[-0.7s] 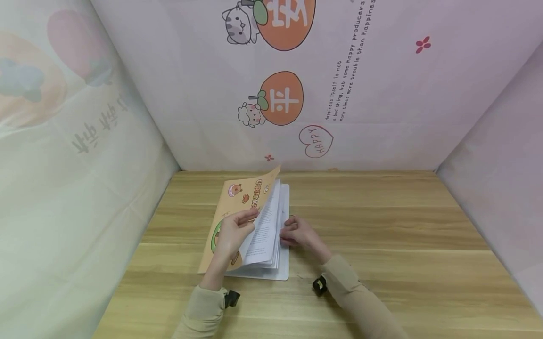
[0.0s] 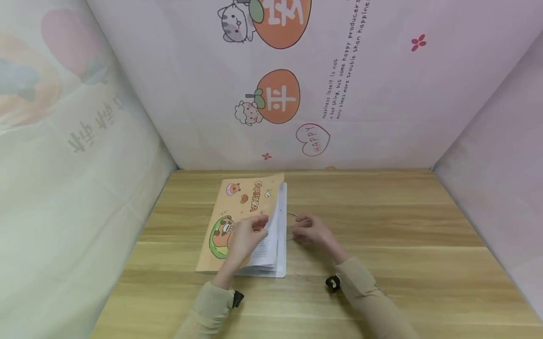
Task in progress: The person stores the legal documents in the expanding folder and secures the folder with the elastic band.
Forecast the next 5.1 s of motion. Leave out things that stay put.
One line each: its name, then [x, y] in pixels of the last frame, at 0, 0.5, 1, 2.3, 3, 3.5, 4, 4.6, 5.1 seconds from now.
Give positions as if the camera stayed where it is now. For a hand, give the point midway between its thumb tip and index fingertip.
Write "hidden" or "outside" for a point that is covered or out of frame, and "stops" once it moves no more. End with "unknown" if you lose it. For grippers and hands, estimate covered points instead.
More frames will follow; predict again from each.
left hand: [272, 225] [280, 234] [284, 241] unknown
right hand: [300, 226] [305, 225] [311, 223] [292, 223] [280, 222] [278, 222] [275, 222] [269, 218] [268, 217]

